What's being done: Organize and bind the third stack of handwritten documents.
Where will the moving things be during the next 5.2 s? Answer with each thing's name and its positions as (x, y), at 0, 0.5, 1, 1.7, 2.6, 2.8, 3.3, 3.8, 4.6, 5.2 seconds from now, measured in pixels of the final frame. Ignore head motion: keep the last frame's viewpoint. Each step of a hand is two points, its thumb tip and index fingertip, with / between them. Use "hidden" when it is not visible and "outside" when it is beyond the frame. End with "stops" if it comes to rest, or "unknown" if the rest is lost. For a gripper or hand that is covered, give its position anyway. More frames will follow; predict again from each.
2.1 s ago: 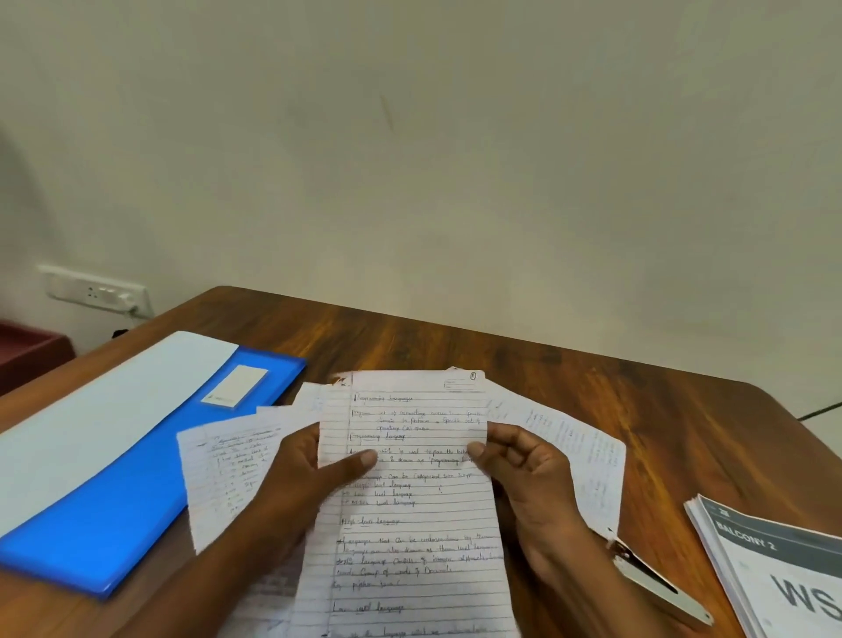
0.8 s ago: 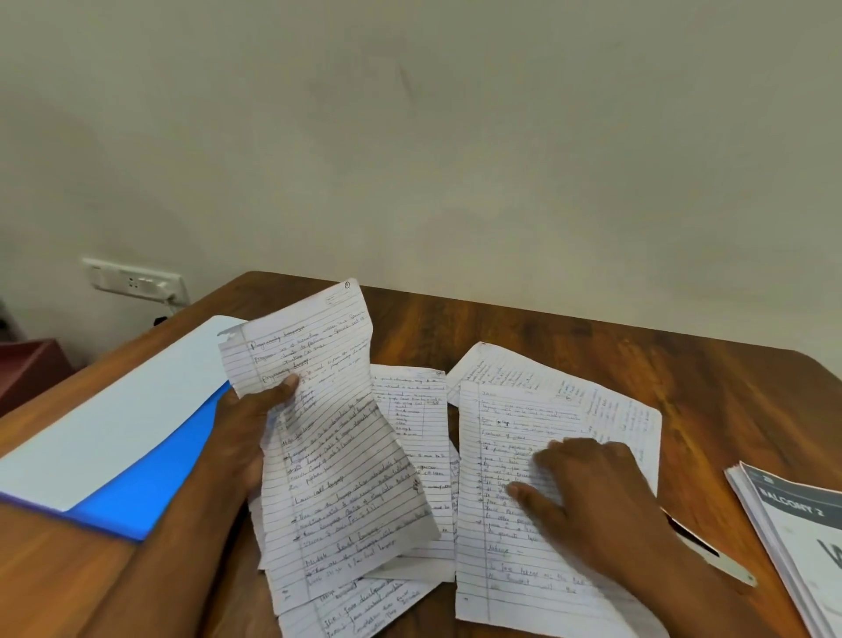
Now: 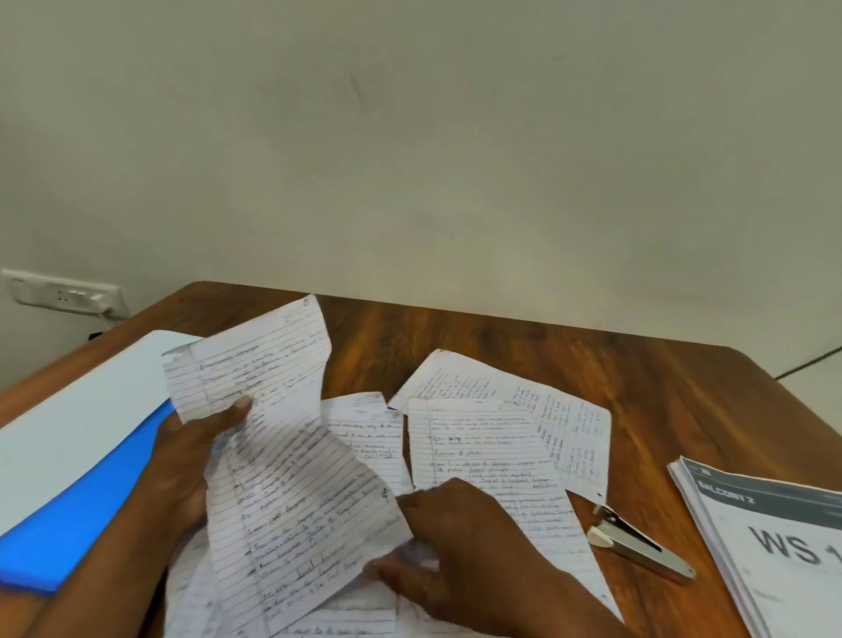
handwritten sheet headed Programming Language: (279, 467) (290, 462) (291, 474) (298, 480) (420, 447) (429, 449) (442, 452) (454, 431) (463, 438) (469, 425)
handwritten sheet with dense text: (497, 500) (495, 505) (493, 513) (493, 517) (533, 434) (539, 434) (524, 439) hidden hidden hidden
left hand: (245, 402)/(240, 390) (264, 417)/(262, 408) (247, 417)/(255, 433) (268, 414)/(266, 423) (404, 381)/(390, 346) (407, 392)/(393, 359) (419, 392)/(385, 359) (408, 384)/(379, 349) (428, 396)/(412, 368) (423, 396)/(423, 367)
right hand: (362, 565)/(372, 511) (510, 424)/(543, 397) (514, 427)/(517, 418) (512, 426)/(512, 422) (553, 334)/(548, 327) (546, 332)/(535, 329) (512, 343)/(492, 344) (480, 364)/(471, 351) (485, 373)/(469, 365) (500, 365)/(482, 357)

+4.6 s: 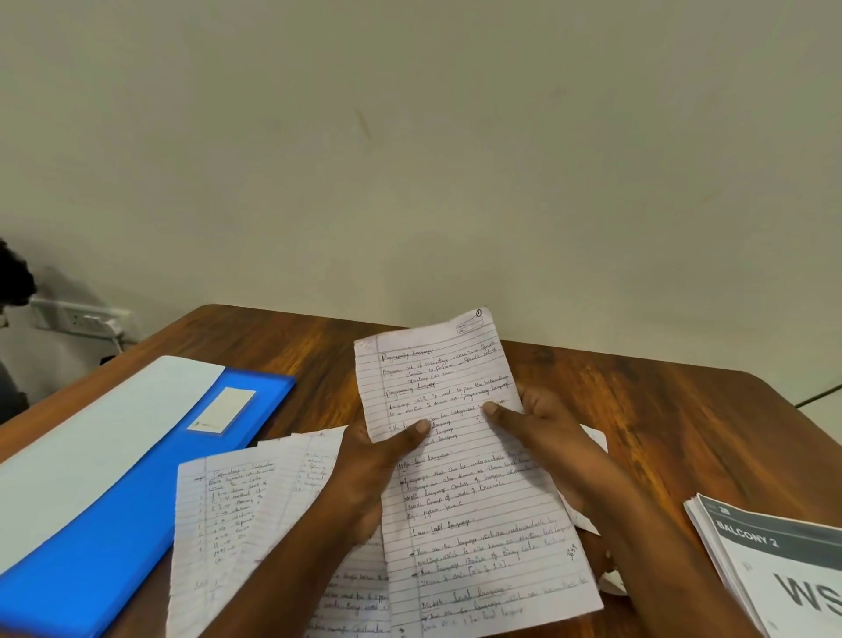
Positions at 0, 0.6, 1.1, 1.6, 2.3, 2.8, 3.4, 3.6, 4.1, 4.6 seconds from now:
handwritten sheet headed Programming Language: (467, 474) (473, 460) (446, 459) (347, 504) (295, 514) (321, 527) (335, 541) stops
handwritten sheet with small table: (353, 579) (353, 579) (353, 579) (353, 579) (357, 599) (413, 574) (456, 580) (457, 580) (467, 573) (470, 563)
left hand: (431, 429)/(415, 398) (425, 429)/(425, 398) (405, 417)/(402, 392) (314, 419)/(313, 406) (270, 427)/(265, 415) (300, 434)/(300, 423) (322, 448)/(326, 432) (323, 449)/(329, 432) (327, 451)/(332, 434) (330, 448)/(337, 432)
right hand: (488, 406)/(473, 397) (504, 398)/(485, 389) (486, 409)/(471, 393) (411, 479)/(390, 466) (383, 509)/(400, 469) (457, 517)/(455, 478) (457, 475)/(488, 443) (460, 480)/(486, 460) (480, 470)/(495, 463) (487, 443)/(492, 447)

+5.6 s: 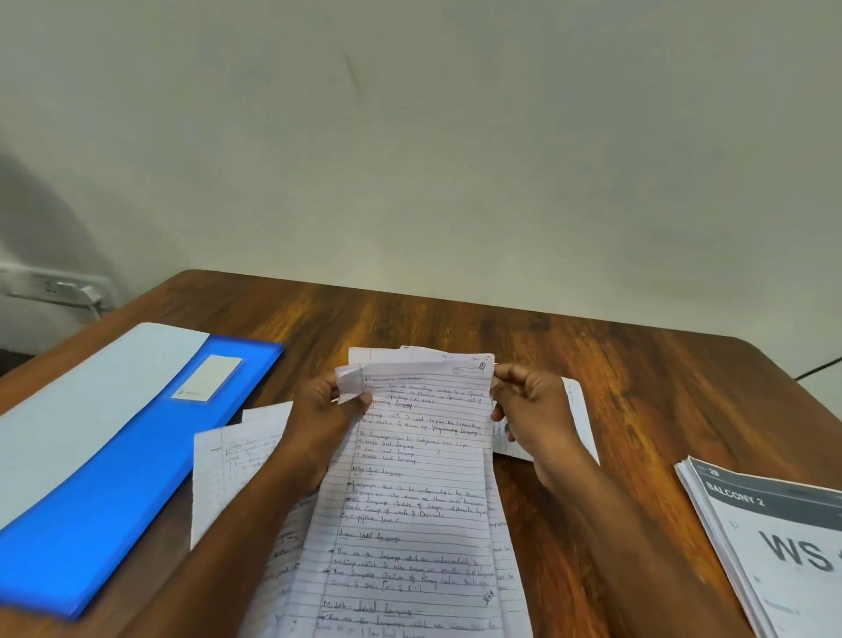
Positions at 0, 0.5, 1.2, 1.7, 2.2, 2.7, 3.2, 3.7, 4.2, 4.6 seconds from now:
handwritten sheet headed Programming Language: (410, 493) (413, 489) (433, 482) (402, 475) (307, 458) (348, 462) (375, 445) stops
handwritten sheet with box diagram: (234, 474) (234, 474) (234, 474) (234, 474) outside (463, 493) (481, 490) (488, 486) (488, 475) (489, 477)
left hand: (369, 398)/(374, 377) (371, 396)/(375, 369) (381, 394)/(362, 367) (375, 395)/(377, 378) (281, 384)/(289, 369) (326, 395)/(330, 378) (360, 381)/(367, 367) (361, 377)/(368, 357) (370, 384)/(370, 362) (370, 384)/(372, 362)
right hand: (495, 382)/(480, 368) (502, 378)/(476, 371) (478, 388)/(467, 374) (470, 383)/(443, 392) (372, 531)/(351, 481) (489, 491)/(494, 436) (488, 474)/(497, 420) (499, 411)/(525, 374) (500, 417)/(520, 395) (497, 418)/(510, 385)

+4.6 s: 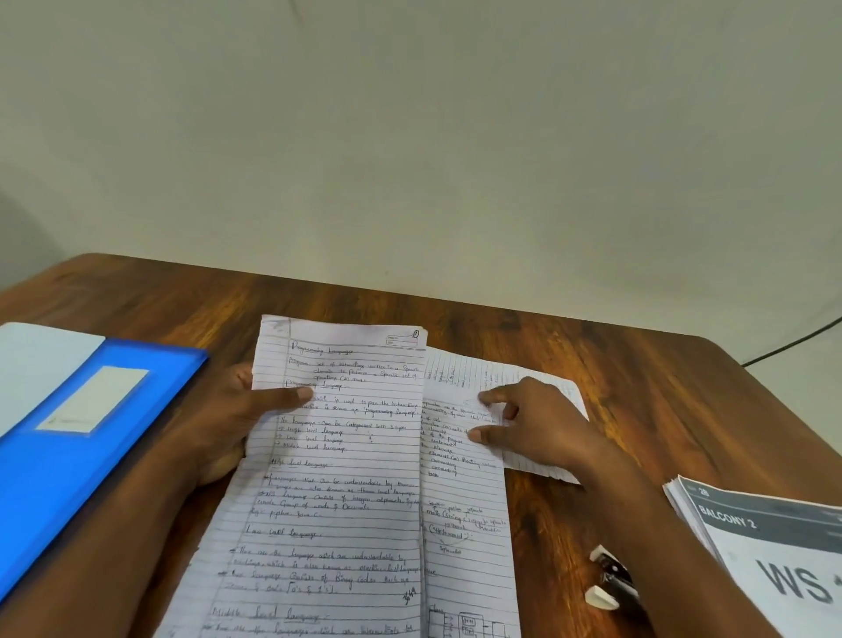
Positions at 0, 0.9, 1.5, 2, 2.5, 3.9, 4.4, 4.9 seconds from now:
handwritten sheet headed Programming Language: (322, 480) (322, 481) (322, 483) (322, 480) (346, 483) (420, 471) stops
handwritten sheet with box diagram: (463, 513) (461, 531) (463, 537) (466, 529) (491, 487) (527, 541) (524, 538) hidden
left hand: (314, 403)/(319, 371) (305, 415)/(324, 372) (313, 412)/(322, 375) (317, 403)/(322, 377) (336, 400)/(339, 374) (387, 391)/(392, 366) (383, 386)/(386, 364) (385, 384)/(372, 344)
right hand: (469, 433)/(482, 391) (469, 455)/(488, 391) (484, 475)/(486, 423) (483, 451)/(497, 442) (489, 362)/(488, 363) (509, 363)/(494, 355) (508, 354)/(484, 356) (462, 375)/(466, 366)

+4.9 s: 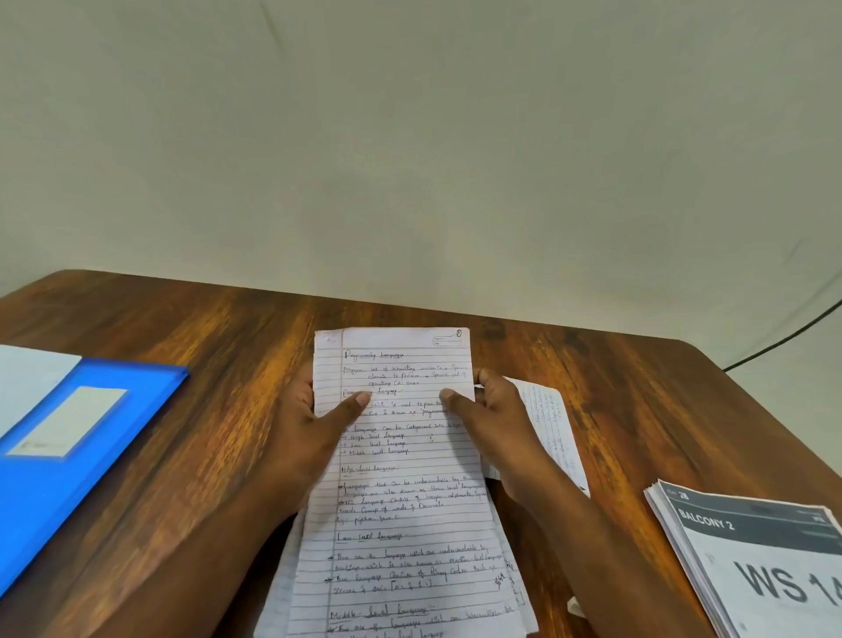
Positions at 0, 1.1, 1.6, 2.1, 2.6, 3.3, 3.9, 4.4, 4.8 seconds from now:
handwritten sheet headed Programming Language: (401, 480) (337, 482) (333, 481) (319, 474) stops
handwritten sheet with two-column notes: (546, 428) (546, 428) (546, 428) (546, 428) (493, 427) (523, 450) (523, 439) (542, 404) (535, 420)
handwritten sheet with large table: hidden (443, 558) (443, 554) (443, 539) (457, 524) stops
left hand: (366, 399)/(354, 358) (311, 407)/(319, 385) (307, 403)/(317, 376) (300, 401)/(312, 371) (285, 395)/(300, 360) (298, 415)/(309, 373) (300, 417)/(311, 371) (294, 399)/(303, 369) (289, 401)/(302, 369)
right hand: (443, 388)/(447, 378) (440, 438)/(453, 404) (442, 476)/(460, 423) (444, 445)/(445, 422) (457, 434)/(501, 443) (494, 433)/(537, 399) (529, 425)/(557, 415) (574, 376)/(573, 371) (570, 387)/(566, 381)

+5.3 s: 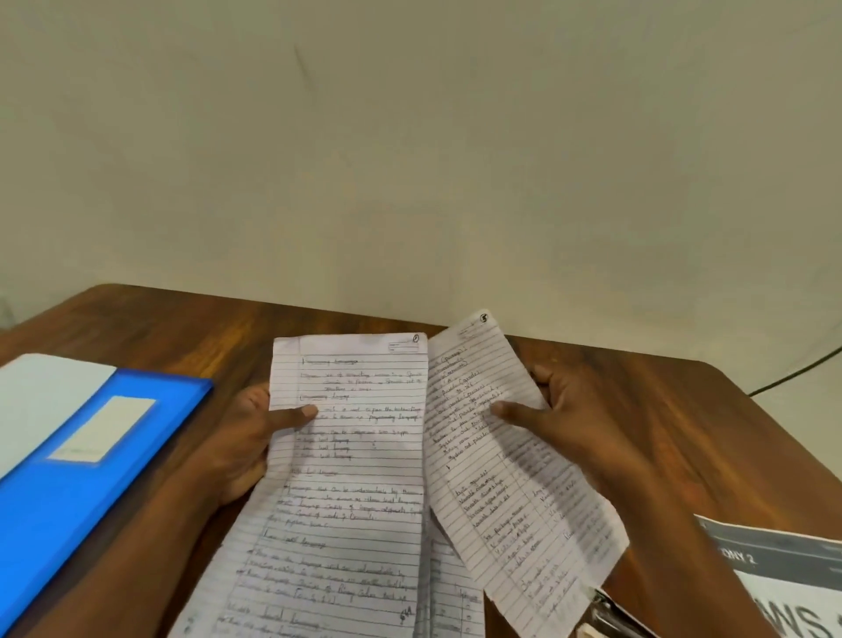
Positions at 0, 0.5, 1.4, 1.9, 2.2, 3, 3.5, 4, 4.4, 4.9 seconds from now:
handwritten sheet headed Programming Language: (335, 487) (337, 486) (319, 485) (293, 481) (324, 488) (349, 493) (360, 490) (375, 490) (329, 480) (278, 478)
handwritten sheet with two-column notes: (510, 474) (563, 404) (469, 485) (473, 498) (474, 499) (447, 516) hidden hidden hidden hidden
handwritten sheet with large table: (454, 592) (454, 592) (454, 592) (454, 592) (454, 592) (454, 592) (454, 592) (454, 592) (454, 592) (374, 566)
left hand: (311, 413)/(320, 389) (315, 415)/(325, 392) (317, 409)/(319, 381) (311, 412)/(320, 380) (317, 415)/(329, 386) (332, 425)/(330, 389) (330, 416)/(335, 390) (346, 422)/(357, 396) (316, 404)/(317, 374) (290, 409)/(300, 375)
right hand: (498, 407)/(498, 379) (615, 314)/(611, 301) (496, 404)/(493, 395) (502, 396)/(502, 393) (483, 396)/(472, 405) (445, 400)/(413, 407) (408, 430)/(401, 406) (419, 421)/(403, 407) (435, 411)/(440, 410) (409, 496)/(450, 439)

